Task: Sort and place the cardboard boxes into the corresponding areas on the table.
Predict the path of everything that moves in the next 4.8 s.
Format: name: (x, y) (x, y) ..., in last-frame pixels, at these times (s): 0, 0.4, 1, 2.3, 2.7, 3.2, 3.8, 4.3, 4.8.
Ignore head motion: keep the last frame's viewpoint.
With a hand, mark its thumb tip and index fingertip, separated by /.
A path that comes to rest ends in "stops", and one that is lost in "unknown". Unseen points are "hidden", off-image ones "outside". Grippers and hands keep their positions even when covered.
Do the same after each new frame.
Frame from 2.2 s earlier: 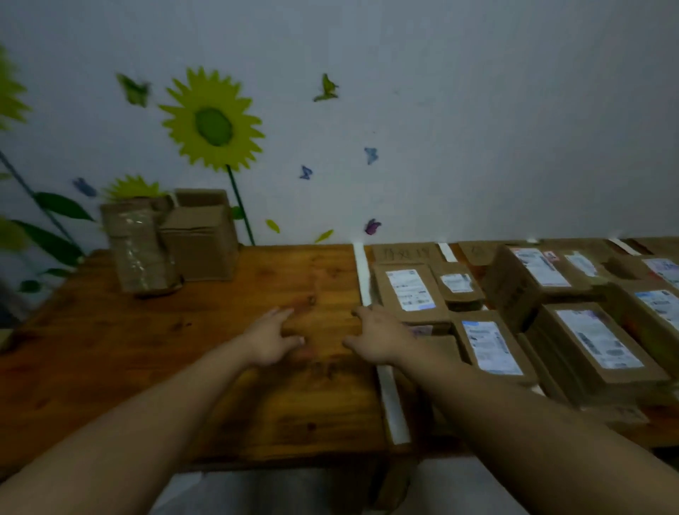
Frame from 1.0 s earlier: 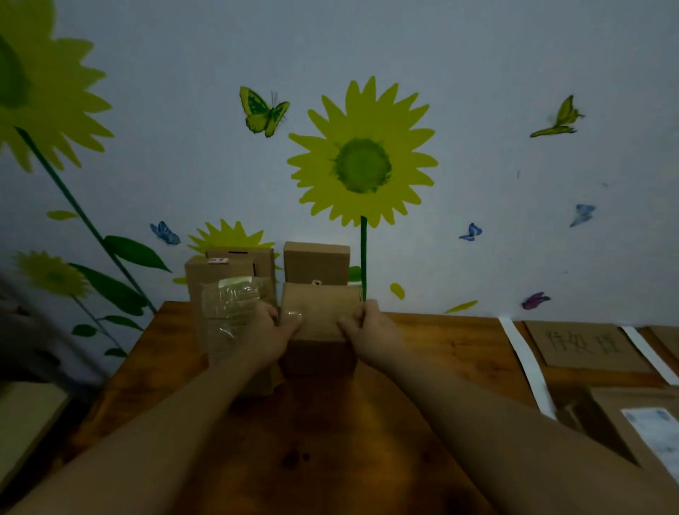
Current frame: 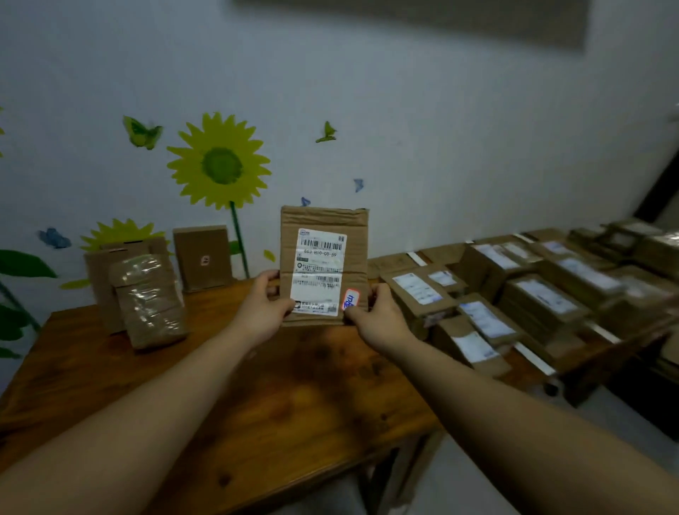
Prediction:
small cardboard box with white label and blue-lettered sticker: (324, 265) (567, 300) outside (615, 247) (599, 245) stops
left hand: (293, 302)/(282, 272) (543, 330)/(520, 298) outside/(662, 264) (639, 243)/(617, 233) (627, 238)/(603, 230) (573, 245)/(538, 236) (443, 314)/(394, 307) (249, 281)/(206, 277) (141, 277)/(123, 270)
right hand: (344, 304)/(359, 293) (605, 344)/(621, 340) outside (646, 244)/(636, 243) (624, 235)/(614, 227) (588, 237)/(566, 227) (460, 278)/(428, 255) (285, 270)/(276, 253) (178, 273)/(194, 267)

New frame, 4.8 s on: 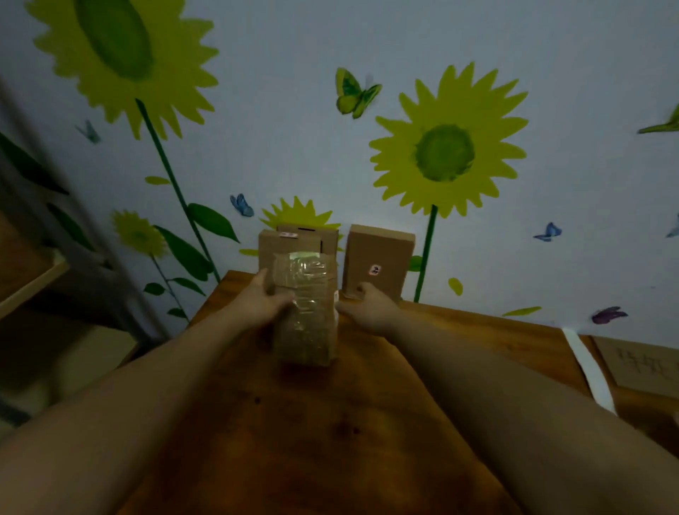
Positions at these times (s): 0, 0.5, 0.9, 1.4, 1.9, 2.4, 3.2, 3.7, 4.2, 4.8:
crumpled tape-wrapped cardboard parcel: (306, 308) (311, 316) (337, 389) (391, 367) (416, 384) outside outside outside outside outside
left hand: (292, 296)/(277, 274) (263, 246)/(293, 283) (323, 369)/(317, 385) (390, 385)/(366, 347) (401, 414)/(408, 391) outside outside outside outside outside/(547, 472)
right hand: (333, 301)/(354, 289) (334, 254)/(341, 271) (353, 350)/(351, 368) (439, 413)/(439, 356) (504, 470)/(512, 364) outside unknown

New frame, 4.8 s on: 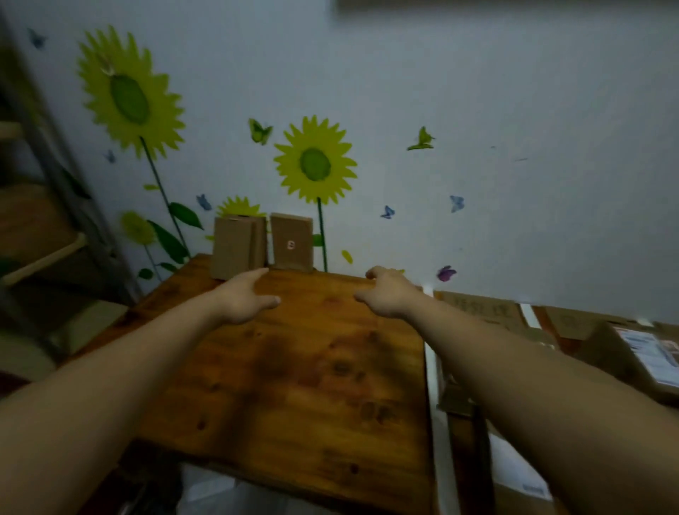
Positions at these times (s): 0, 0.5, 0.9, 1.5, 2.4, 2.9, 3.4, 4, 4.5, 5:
flat cardboard box with handwriting and small back sticker: (292, 242) (292, 242) (291, 242) (293, 251) (284, 237) (386, 290) (510, 446) (504, 454) (502, 456) (507, 470)
left hand: (284, 292)/(267, 261) (248, 246)/(236, 223) (275, 228)/(269, 210) (277, 226)/(269, 219) (233, 262)/(234, 230) (327, 315)/(339, 268) (475, 481)/(469, 421) outside/(490, 452) outside/(475, 456) (360, 385)/(341, 338)
right hand: (351, 291)/(367, 274) (293, 245)/(308, 228) (292, 235)/(306, 214) (289, 234)/(304, 225) (268, 261)/(290, 231) (372, 325)/(397, 294) outside/(579, 480) outside/(548, 479) (541, 503)/(546, 469) (420, 393)/(437, 357)

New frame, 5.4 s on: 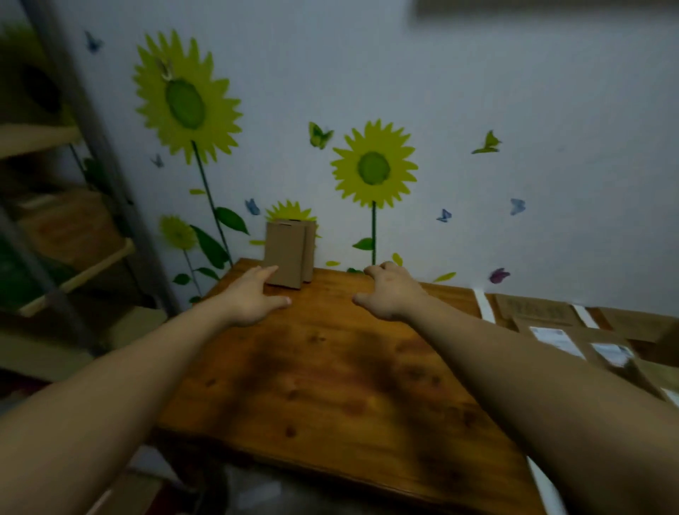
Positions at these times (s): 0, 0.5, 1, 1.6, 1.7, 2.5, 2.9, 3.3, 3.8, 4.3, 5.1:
flat cardboard box with red-stamped label and end sticker: (284, 254) (284, 254) (285, 256) (275, 262) (273, 264) (420, 266) outside outside outside outside outside
left hand: (294, 295)/(274, 262) (255, 242)/(244, 223) (278, 232)/(269, 211) (253, 234)/(252, 249) (249, 246)/(252, 249) (372, 301)/(384, 247) (662, 447)/(656, 358) outside outside outside outside/(678, 361)
right hand: (350, 292)/(366, 265) (295, 244)/(309, 229) (290, 239)/(304, 219) (287, 240)/(290, 250) (285, 247)/(286, 251) (406, 309)/(447, 270) outside outside outside outside outside

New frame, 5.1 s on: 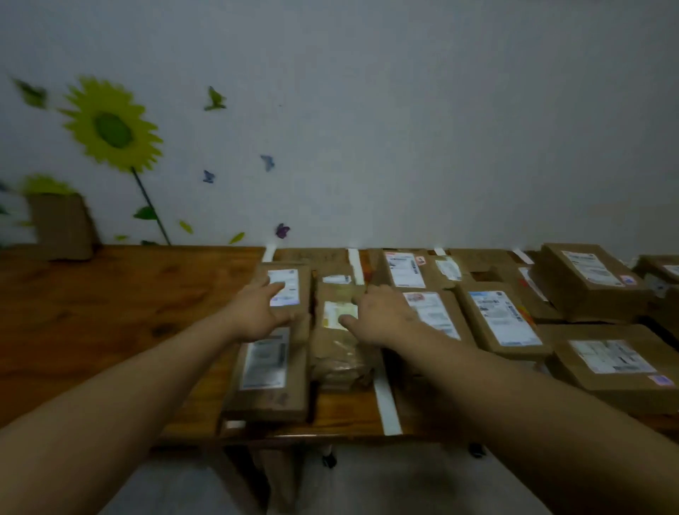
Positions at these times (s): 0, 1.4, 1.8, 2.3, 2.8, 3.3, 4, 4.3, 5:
flat cardboard box with two red-bordered stickers: (60, 226) (60, 226) (63, 228) (67, 230) (82, 204) (91, 203) (321, 286) (347, 310) (272, 336)
left hand: (300, 311)/(284, 276) (1, 209)/outside (24, 203)/(20, 198) (15, 189)/(30, 205) (26, 222)/(26, 203) (22, 236)/(30, 194) (252, 323)/(275, 265) (293, 342)/(311, 293) (233, 369)/(238, 336)
right hand: (338, 314)/(356, 303) (47, 204)/(78, 200) (43, 204)/(69, 204) (57, 187)/(75, 200) (75, 213)/(96, 194) (52, 225)/(70, 193) (278, 333)/(321, 286) (335, 352)/(353, 319) (278, 363)/(291, 329)

